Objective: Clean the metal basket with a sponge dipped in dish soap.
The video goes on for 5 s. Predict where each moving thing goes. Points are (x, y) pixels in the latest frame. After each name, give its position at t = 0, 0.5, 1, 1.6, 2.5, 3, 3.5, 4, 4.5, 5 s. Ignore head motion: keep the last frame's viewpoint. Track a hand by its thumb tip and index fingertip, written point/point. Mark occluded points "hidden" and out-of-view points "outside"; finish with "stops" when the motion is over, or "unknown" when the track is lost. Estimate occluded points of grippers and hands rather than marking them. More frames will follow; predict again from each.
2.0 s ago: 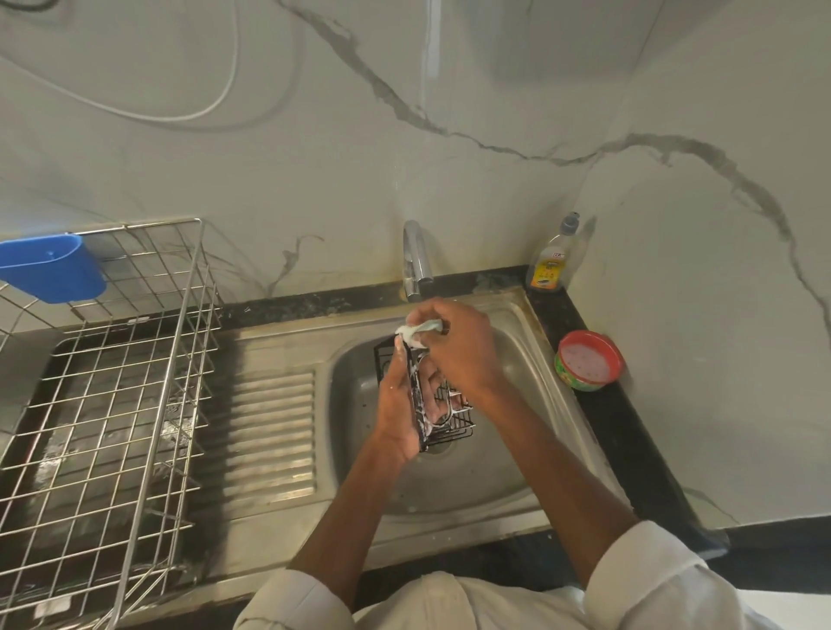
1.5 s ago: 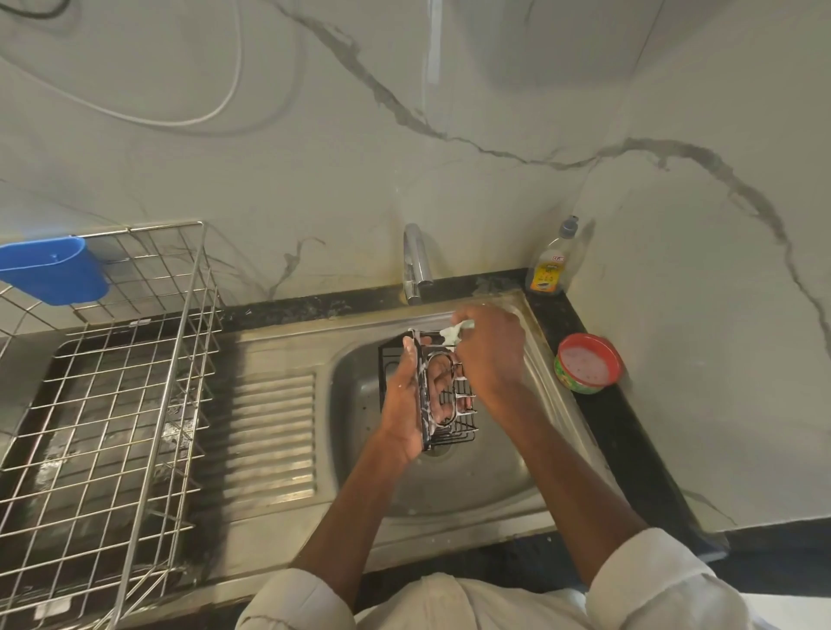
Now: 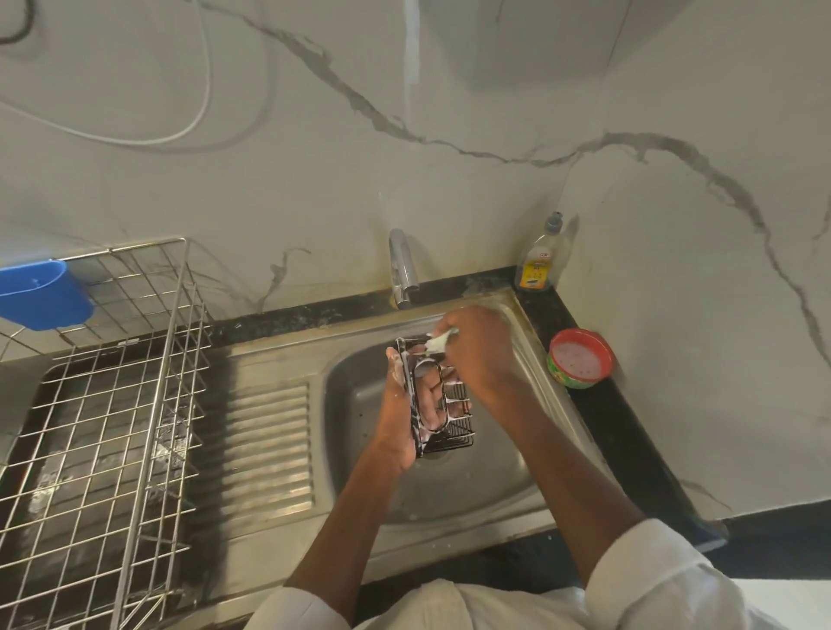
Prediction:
black wire basket: (432, 394) (405, 387) (396, 390) (412, 390) (409, 378) (415, 391) (416, 384) (409, 387) (402, 392) (406, 384)
soapy green sponge: (441, 342) (435, 397) (432, 391) (412, 355) (411, 356) (461, 361) (446, 358) (428, 376) (415, 378) (414, 391)
left hand: (396, 350)/(444, 352) (363, 353)/(424, 352) (344, 358)/(406, 350) (385, 362)/(423, 357) (370, 352)/(428, 351) (397, 347)/(423, 355) (364, 352)/(421, 341) (364, 357)/(412, 360) (359, 360)/(414, 352) (358, 352)/(422, 351)
right hand: (449, 341)/(430, 331) (443, 389)/(428, 379) (446, 399)/(427, 391) (414, 357)/(402, 345) (415, 368)/(396, 358) (456, 365)/(450, 351) (449, 358)/(442, 343) (432, 372)/(421, 359) (429, 384)/(411, 374) (427, 394)/(408, 381)

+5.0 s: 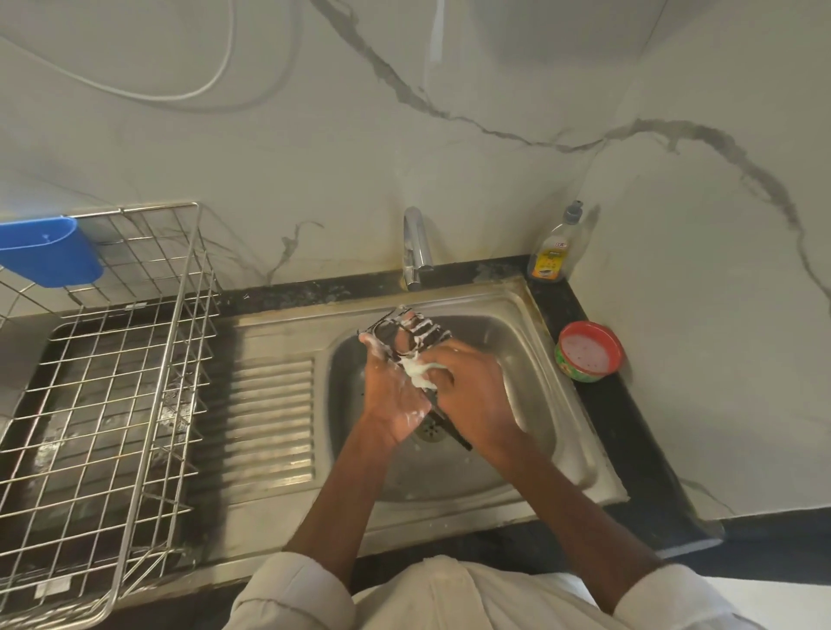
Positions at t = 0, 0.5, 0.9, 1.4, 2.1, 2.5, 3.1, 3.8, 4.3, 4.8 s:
black wire basket: (414, 364) (418, 361) (414, 361) (423, 364) (433, 360) (440, 367) (443, 362) (438, 365) stops
soapy green sponge: (422, 372) (449, 341) (423, 346) (451, 338) (452, 365) (422, 330) (449, 327) (450, 356) (427, 348) (479, 371)
left hand: (368, 329)/(432, 332) (383, 338)/(433, 339) (392, 335)/(433, 343) (386, 340)/(434, 339) (370, 348)/(409, 330) (379, 345)/(421, 337) (388, 337)/(428, 333) (380, 346)/(420, 335) (386, 346)/(426, 337) (367, 352)/(406, 337)
right hand: (435, 376)/(416, 361) (446, 348)/(437, 333) (441, 360)/(416, 347) (461, 346)/(450, 327) (472, 375)/(455, 361) (435, 330)/(427, 312) (456, 336)/(446, 317) (458, 359)/(449, 346) (438, 344)/(429, 326) (492, 376)/(483, 357)

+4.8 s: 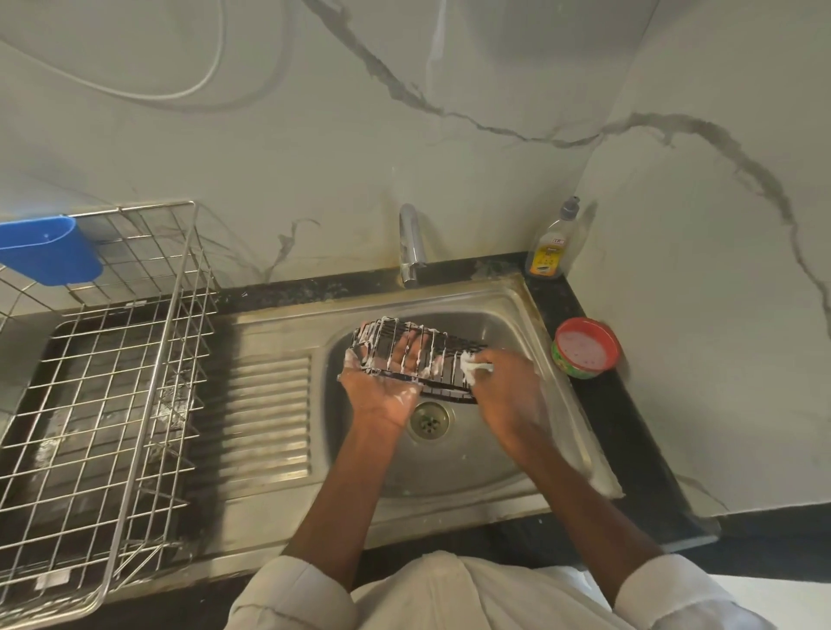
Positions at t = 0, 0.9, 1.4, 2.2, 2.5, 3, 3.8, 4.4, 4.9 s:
black wire basket: (430, 360) (428, 369) (434, 376) (432, 378) (435, 368) (428, 361) (419, 372) (418, 383) (407, 383)
soapy green sponge: (473, 368) (422, 367) (422, 374) (460, 364) (463, 358) (450, 340) (448, 349) (413, 395) (418, 411)
left hand: (361, 349)/(400, 334) (360, 349)/(404, 336) (366, 353)/(410, 346) (399, 327)/(426, 335) (401, 337)/(442, 337) (381, 329)/(428, 323) (383, 336)/(424, 338) (389, 351)/(418, 355) (385, 351)/(414, 350)
right hand: (485, 373)/(477, 353) (436, 371)/(426, 363) (425, 374)/(416, 357) (463, 364)/(453, 357) (461, 356)/(457, 349) (456, 333)/(451, 319) (465, 352)/(450, 333) (420, 393)/(407, 381) (424, 403)/(412, 389)

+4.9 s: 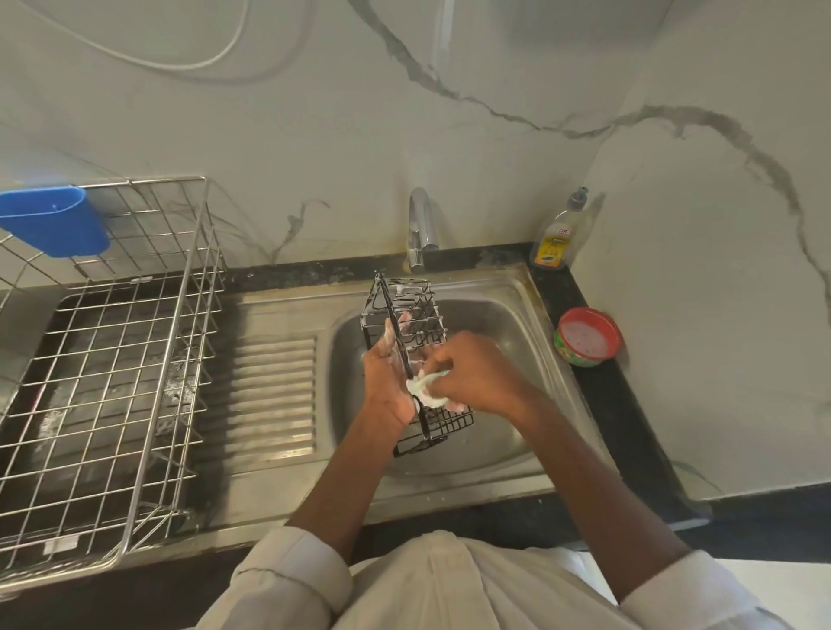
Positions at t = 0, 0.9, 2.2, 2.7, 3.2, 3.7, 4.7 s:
soapy green sponge: (427, 388) (429, 316) (473, 324) (434, 346) (451, 343) (428, 382) (407, 344)
left hand: (395, 330)/(423, 331) (413, 330)/(448, 342) (407, 322)/(440, 332) (406, 322)/(429, 337) (407, 326)/(442, 330) (396, 332)/(428, 340) (398, 342)/(426, 343)
right hand: (433, 381)/(422, 368) (434, 313)/(427, 299) (472, 332)/(464, 320) (445, 356)/(431, 338) (457, 354)/(443, 336) (430, 391)/(417, 375) (422, 339)/(401, 331)

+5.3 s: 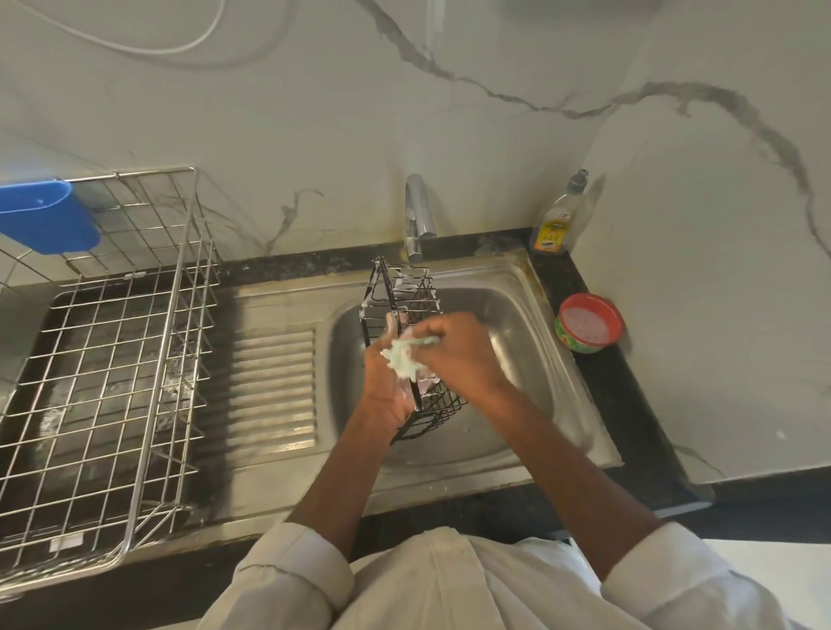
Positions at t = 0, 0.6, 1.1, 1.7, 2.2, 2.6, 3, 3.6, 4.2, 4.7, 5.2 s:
black wire basket: (410, 349) (405, 349) (420, 369) (415, 345) (414, 348) (413, 347) (410, 350) (406, 346) (404, 348) (402, 348) (416, 351)
soapy green sponge: (405, 356) (428, 372) (462, 346) (430, 334) (436, 327) (450, 334) (459, 348) (414, 357) (443, 353) (420, 361) (424, 313)
left hand: (396, 335)/(430, 341) (381, 314)/(413, 326) (416, 310)/(430, 333) (403, 314)/(431, 331) (372, 308)/(422, 325) (374, 313)/(425, 320) (376, 317)/(411, 325) (379, 311)/(419, 318) (377, 318)/(419, 315) (376, 319)/(419, 321) (397, 322)/(426, 327)
right hand: (417, 350)/(412, 334) (435, 374)/(420, 362) (471, 354)/(461, 339) (447, 337)/(435, 323) (442, 340)/(426, 321) (453, 343)/(438, 326) (460, 351)/(442, 339) (435, 360)/(416, 344) (455, 357)/(433, 346) (437, 363)/(424, 348) (433, 310)/(425, 295)

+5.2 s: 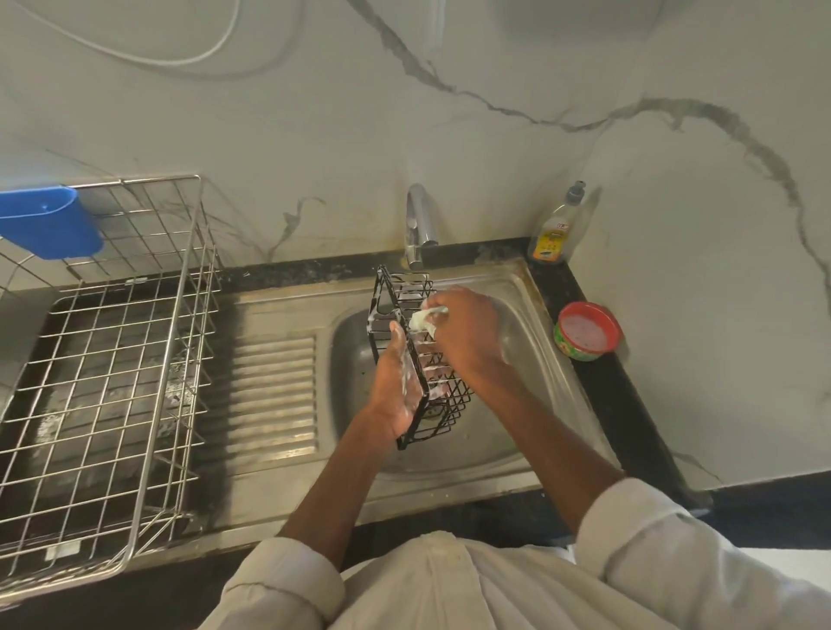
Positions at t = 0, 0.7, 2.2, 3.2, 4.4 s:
black wire basket: (418, 357) (405, 359) (408, 374) (425, 360) (428, 369)
soapy green sponge: (426, 320) (435, 326) (454, 346) (464, 317) (445, 315)
left hand: (399, 328)/(427, 333) (369, 320)/(407, 330) (359, 322)/(413, 339) (370, 314)/(433, 322) (400, 314)/(442, 330)
right hand: (435, 316)/(427, 302) (445, 333)/(431, 322) (459, 345)/(455, 331) (475, 323)/(460, 305) (452, 317)/(442, 299)

